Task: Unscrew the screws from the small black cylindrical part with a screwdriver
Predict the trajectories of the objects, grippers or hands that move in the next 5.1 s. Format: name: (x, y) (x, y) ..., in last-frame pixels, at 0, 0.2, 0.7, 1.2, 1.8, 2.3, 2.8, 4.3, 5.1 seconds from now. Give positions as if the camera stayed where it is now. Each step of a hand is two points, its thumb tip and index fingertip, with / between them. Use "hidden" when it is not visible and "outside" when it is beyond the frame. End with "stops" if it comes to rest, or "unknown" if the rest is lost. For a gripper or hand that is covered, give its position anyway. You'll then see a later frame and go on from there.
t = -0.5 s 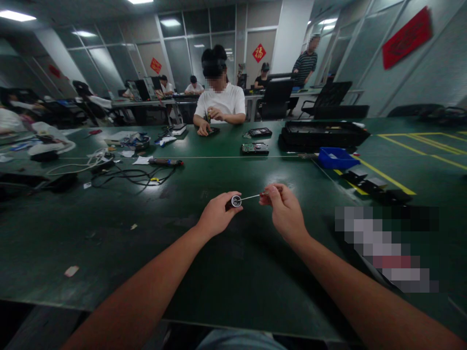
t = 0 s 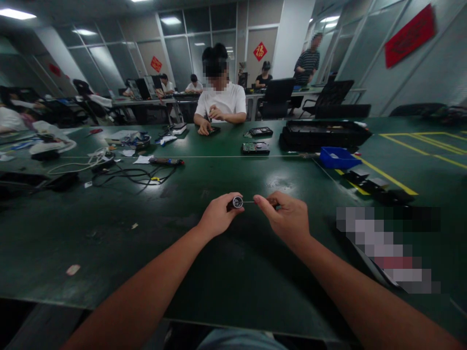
small red-handled screwdriver: (254, 201) (252, 200) (255, 202) (256, 201) (265, 194) (264, 197) (262, 201) (256, 202) (270, 195)
right hand: (256, 197)/(265, 209) (255, 202)/(254, 201) (258, 201)/(252, 194) (261, 197)/(257, 191) (275, 183)/(268, 191) (271, 188)/(267, 194) (267, 194)/(264, 188) (258, 197)/(263, 202) (280, 182)/(273, 188)

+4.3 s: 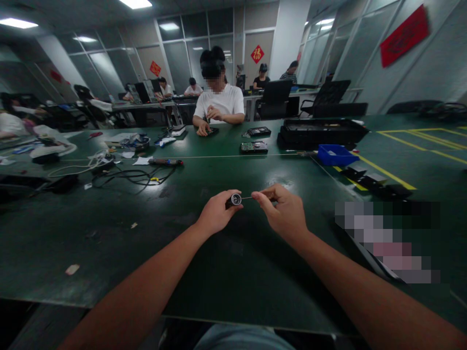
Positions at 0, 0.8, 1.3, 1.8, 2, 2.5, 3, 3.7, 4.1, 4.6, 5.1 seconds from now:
small red-handled screwdriver: (253, 197) (267, 191) (260, 195) (261, 195) (260, 195) (260, 197) (259, 196) (275, 194) (263, 203) (251, 212) (258, 206)
small round insert: (236, 199) (238, 201) (239, 202) (240, 204) (240, 203) (240, 205) (241, 206) (253, 220) (253, 216) (249, 212) (244, 207)
left hand: (241, 206)/(242, 194) (242, 207)/(244, 195) (242, 209)/(244, 196) (241, 210)/(244, 196) (242, 210)/(245, 197) (241, 211)/(244, 198) (241, 213)/(246, 200) (239, 210)/(242, 197) (240, 210)/(242, 197) (240, 210)/(243, 197) (247, 215)/(252, 203)
right hand: (255, 192)/(260, 197) (277, 177)/(270, 184) (264, 187)/(261, 190) (264, 188)/(262, 189) (265, 188)/(261, 190) (262, 189)/(260, 191) (262, 189)/(259, 191) (261, 187)/(265, 195) (254, 219)/(255, 220) (247, 216)/(242, 216) (247, 207)/(243, 206)

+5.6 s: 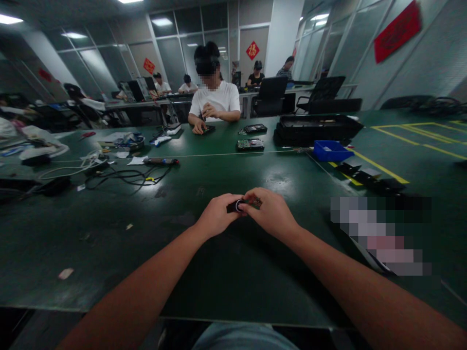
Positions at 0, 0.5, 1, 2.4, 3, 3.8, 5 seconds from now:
black cylindrical part with silver rim: (236, 206) (236, 209) (234, 201) stops
small red-handled screwdriver: (255, 203) (255, 204) (252, 191) (249, 195) (261, 188) (249, 198) (259, 191)
small round insert: (241, 206) (241, 208) (237, 201) stops
left hand: (244, 213)/(249, 202) (246, 215)/(250, 207) (241, 208)/(244, 195) (237, 204)/(238, 191) (238, 205)/(240, 192) stops
right hand: (243, 205)/(244, 201) (242, 206)/(244, 205) (251, 193)/(247, 193) (250, 198)/(245, 192) (270, 175)/(264, 182) (250, 191)/(267, 206) (265, 178)/(260, 186)

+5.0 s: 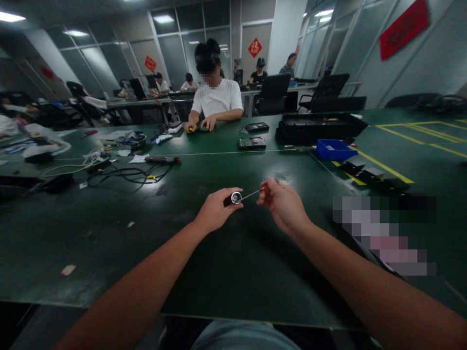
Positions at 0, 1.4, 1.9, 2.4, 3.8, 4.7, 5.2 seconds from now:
small red-handled screwdriver: (261, 190) (257, 194) (256, 188) (260, 187) (264, 187) (252, 196) (264, 188)
right hand: (267, 177)/(262, 185) (261, 189)/(258, 182) (262, 182)/(258, 183) (269, 177)/(263, 181) (273, 173)/(268, 181) (256, 192)/(252, 196) (270, 174)/(266, 182)

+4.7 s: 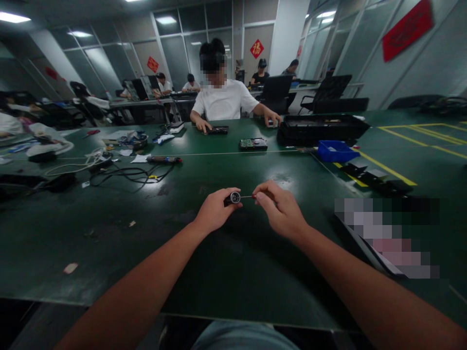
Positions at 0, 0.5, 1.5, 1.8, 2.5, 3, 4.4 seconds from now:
small red-handled screwdriver: (254, 196) (266, 189) (255, 194) (259, 188) (259, 189) (256, 192) hidden
right hand: (257, 193)/(253, 197) (272, 175)/(267, 183) (259, 191)/(256, 195) (267, 179)/(262, 182) (265, 182)/(261, 185) (260, 188)/(256, 188) (290, 254)/(281, 237)

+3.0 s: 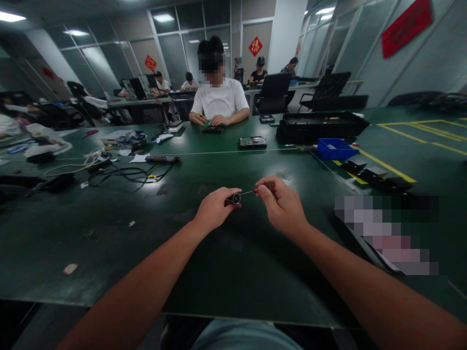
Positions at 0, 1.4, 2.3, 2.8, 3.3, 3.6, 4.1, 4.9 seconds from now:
small red-handled screwdriver: (256, 191) hidden (254, 202) (256, 199) (265, 197) (264, 186) (258, 189) (255, 195)
left hand: (239, 204)/(243, 190) (238, 206)/(240, 192) (246, 209)/(251, 197) (249, 211)/(252, 198) (242, 201)/(241, 187) (242, 202)/(241, 187) (242, 202)/(241, 187) (245, 205)/(245, 190)
right hand: (260, 186)/(256, 186) (291, 252)/(282, 235) (243, 202)/(240, 201) (245, 200)/(248, 193) (264, 180)/(260, 190) (275, 179)/(265, 177) (265, 182)/(259, 184) (255, 188)/(261, 197)

